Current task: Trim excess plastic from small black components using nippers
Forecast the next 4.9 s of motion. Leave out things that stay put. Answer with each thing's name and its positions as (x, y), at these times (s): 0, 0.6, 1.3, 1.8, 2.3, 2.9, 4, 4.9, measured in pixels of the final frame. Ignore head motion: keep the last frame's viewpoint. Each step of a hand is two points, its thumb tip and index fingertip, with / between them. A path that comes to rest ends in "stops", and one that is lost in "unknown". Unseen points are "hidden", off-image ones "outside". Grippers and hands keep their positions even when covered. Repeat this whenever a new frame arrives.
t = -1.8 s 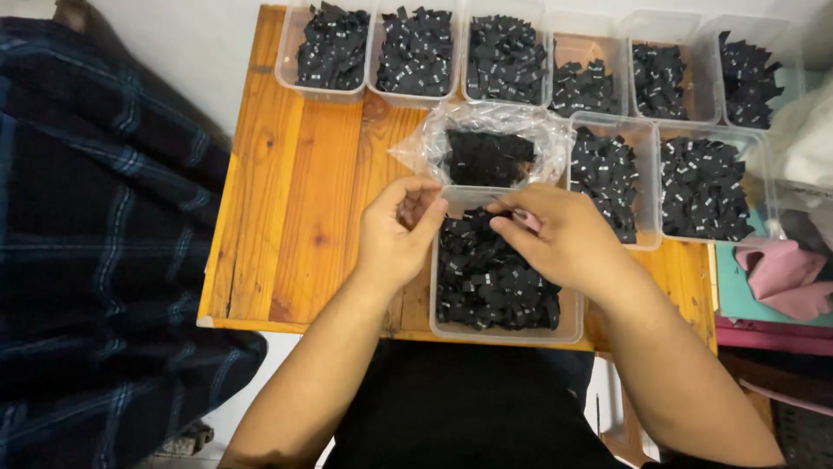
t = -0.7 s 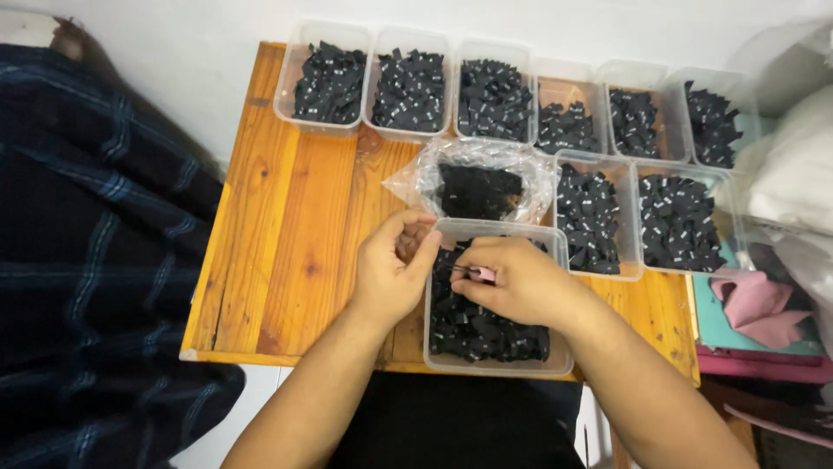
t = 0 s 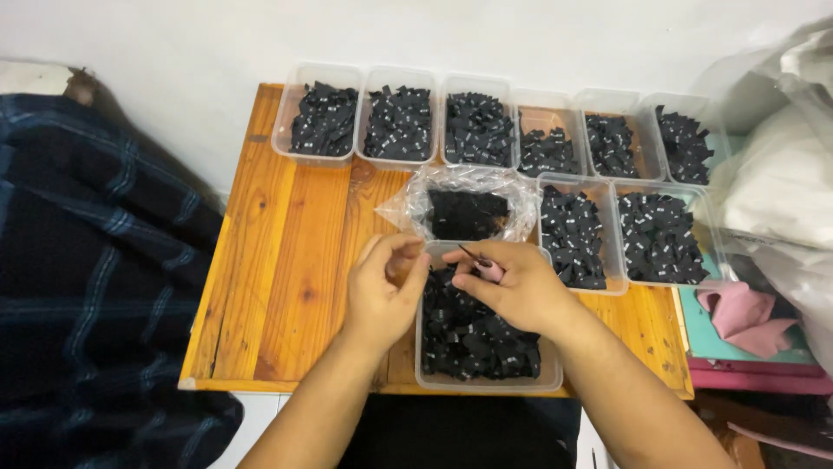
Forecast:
pink-handled nippers: (487, 267) (520, 280) (536, 281) (529, 281) (531, 279) (510, 284) (527, 285) (522, 143)
small black label: hidden (474, 288) (476, 291) (474, 281) (479, 283) (479, 294) (479, 287) (503, 149)
small black label: hidden hidden hidden hidden hidden hidden (461, 285) (426, 255)
left hand: (428, 256)/(419, 244) (464, 295)/(469, 278) (462, 296)/(468, 282) (461, 298)/(468, 277) (485, 302)/(479, 274) (468, 290)/(463, 274) (447, 287)/(464, 273) (420, 266)/(407, 243)
right hand: (455, 284)/(453, 262) (475, 295)/(476, 277) (496, 297)/(497, 270) (494, 294)/(497, 271) (495, 292)/(497, 271) (488, 284)/(480, 291) (489, 296)/(494, 276) (496, 157)/(495, 142)

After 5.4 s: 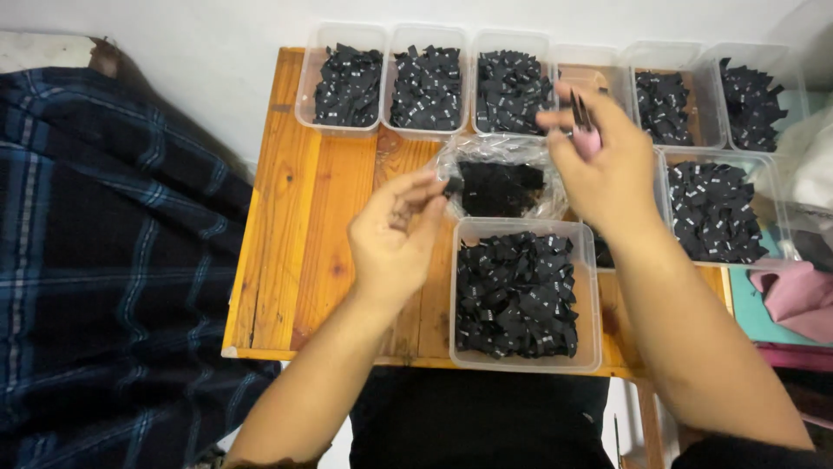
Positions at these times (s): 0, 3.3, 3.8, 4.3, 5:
pink-handled nippers: (584, 134) (501, 261) (481, 270) (503, 258) (580, 233)
right hand: (556, 136)/(559, 86) (494, 280)/(494, 280) (480, 286)/(480, 282) (493, 271)/(488, 276) (541, 254)/(545, 225)

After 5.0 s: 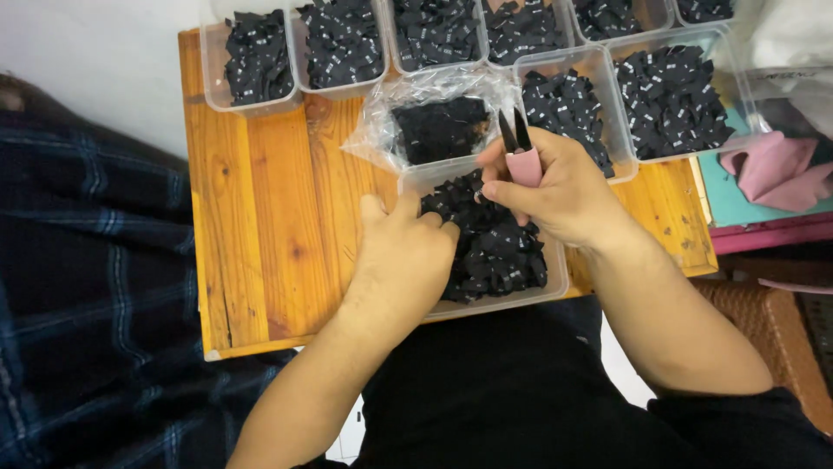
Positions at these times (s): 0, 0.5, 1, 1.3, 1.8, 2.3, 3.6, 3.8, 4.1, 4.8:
pink-handled nippers: (522, 162) (533, 166) (522, 179) (516, 181) (503, 193) (493, 30) (519, 156) (528, 160) (524, 183) (524, 187)
small black label: (483, 194) (490, 200) (467, 215) (467, 218) (461, 210) (461, 67) hidden hidden hidden hidden
small bunch of black labels: hidden hidden hidden hidden hidden hidden hidden (448, 204) (469, 195) (470, 212)
left hand: (435, 239)/(442, 241) (447, 216)/(451, 211) (448, 227)/(453, 198) (452, 229)/(457, 200) (452, 218)/(442, 171) (452, 209)/(446, 198) (464, 213)/(468, 189) (465, 207)/(463, 183) (465, 208)/(457, 181) (436, 209)/(469, 189)
right hand: (487, 194)/(484, 161) (494, 208)/(495, 159) (482, 223)/(483, 171) (478, 225)/(480, 181) (471, 211)/(470, 199) (468, 41)/(512, 56) (488, 155)/(478, 145) (495, 157)/(482, 149) (483, 195)/(483, 176) (488, 189)/(487, 182)

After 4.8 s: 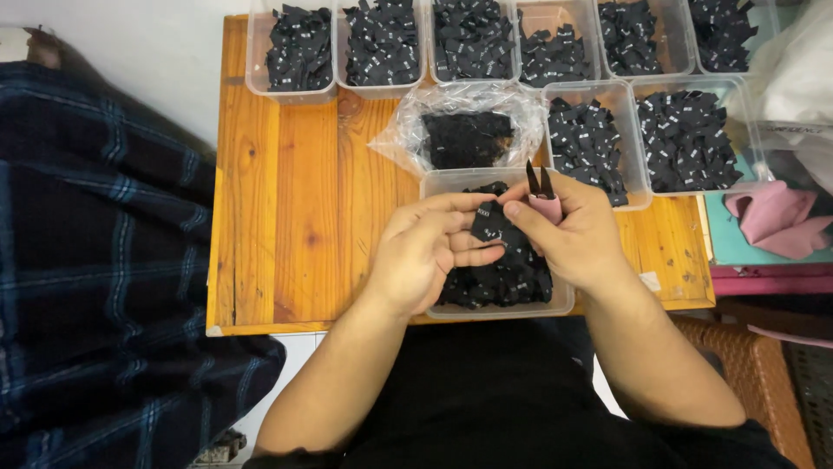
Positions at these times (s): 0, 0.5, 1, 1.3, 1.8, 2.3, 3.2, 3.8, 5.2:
pink-handled nippers: (544, 205) (526, 210) (530, 209) (538, 201) (544, 205) (543, 200) (547, 200) (556, 199) (570, 198)
small bunch of black labels: (489, 223) (485, 225) (474, 232) (473, 228) (478, 226) (483, 231) (487, 230) (480, 225) (477, 223)
left hand: (458, 215)/(491, 201) (462, 210)/(492, 192) (459, 209)/(493, 190) (459, 213)/(496, 189) (488, 219)/(494, 197) (481, 221)/(496, 204) (479, 215)/(493, 205) (481, 221)/(479, 199) (479, 222)/(470, 198)
right hand: (510, 203)/(508, 196) (482, 218)/(494, 205) (492, 218)/(482, 201) (515, 221)/(494, 200) (521, 236)/(497, 204) (504, 224)/(503, 207) (510, 212)/(507, 208) (515, 214)/(512, 200) (546, 186)/(532, 178)

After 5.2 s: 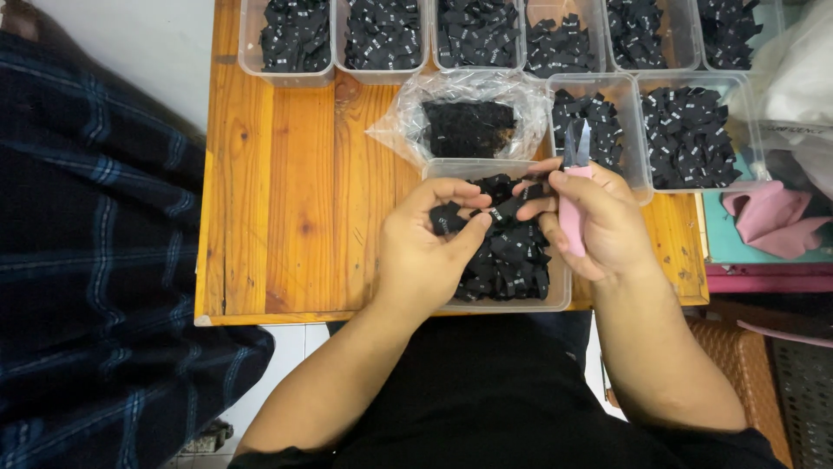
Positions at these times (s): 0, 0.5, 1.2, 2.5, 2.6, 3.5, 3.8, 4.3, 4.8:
pink-handled nippers: (574, 191) (563, 190) (563, 114) (554, 201) (558, 196) (588, 194) (582, 205) (548, 208) (555, 196)
small bunch of black labels: (479, 215) (481, 216) (478, 212) (497, 212) (496, 208) (480, 219) (485, 220) (496, 224) (501, 213)
small black label: (531, 193) (528, 186) (522, 81) hidden hidden hidden hidden hidden hidden
small black label: hidden hidden hidden hidden hidden hidden (531, 220) (505, 231) (506, 229)
left hand: (481, 214)/(473, 189) (484, 213)/(474, 193) (481, 208)/(468, 191) (487, 221)/(478, 200) (482, 215)/(476, 193) (469, 214)/(460, 193) (476, 218)/(470, 212) (492, 224)/(489, 216) (496, 210)/(490, 205)
right hand: (550, 178)/(536, 170) (537, 192)/(522, 175) (542, 73)/(519, 74) (510, 206)/(517, 197) (517, 199)/(525, 192) (544, 194)/(553, 195) (525, 219)/(543, 207) (505, 231)/(508, 217) (509, 221)/(509, 206)

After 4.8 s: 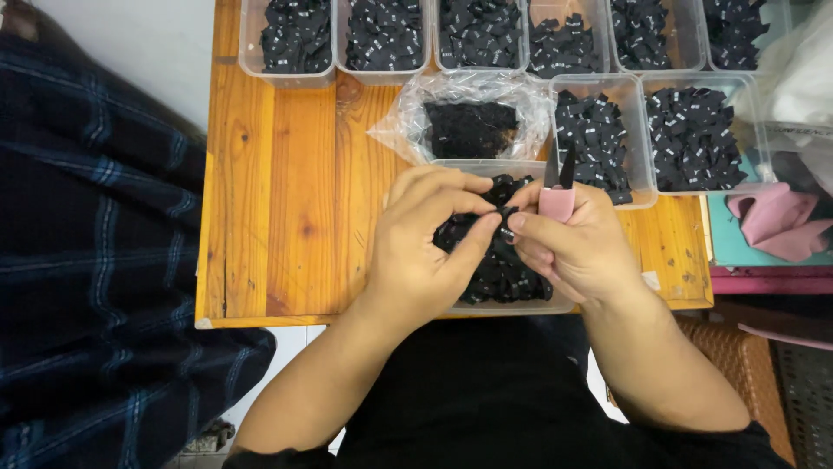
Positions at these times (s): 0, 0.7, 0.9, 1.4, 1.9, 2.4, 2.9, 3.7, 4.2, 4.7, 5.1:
pink-handled nippers: (557, 199) (595, 205) (585, 209) (562, 211) (562, 200) (563, 211) (563, 226) (557, 229) (559, 222) (556, 227) (562, 220)
small bunch of black labels: (502, 218) (428, 47) hidden hidden hidden hidden hidden hidden hidden hidden hidden
small black label: (508, 233) (545, 238) (535, 244) (509, 211) (514, 191) (511, 211) (510, 225) (510, 227) (518, 226) (512, 227) (512, 224)
left hand: (497, 215)/(492, 210) (453, 39)/(459, 54) (449, 48)/(460, 31) (495, 201)/(522, 178) (504, 202)/(506, 182) (501, 218)/(509, 203) (502, 233)/(508, 217) (506, 235)/(509, 218) (514, 228)/(516, 220) (510, 233)/(513, 220) (503, 227)/(506, 219)
right hand: (511, 225)/(511, 210) (547, 225)/(535, 198) (539, 230)/(526, 199) (513, 221)/(518, 193) (514, 200)/(521, 177) (513, 210)/(522, 199) (520, 227)/(524, 213) (517, 230)/(521, 224) (527, 222)/(524, 221) (517, 223)/(518, 224) (536, 216)/(523, 224)

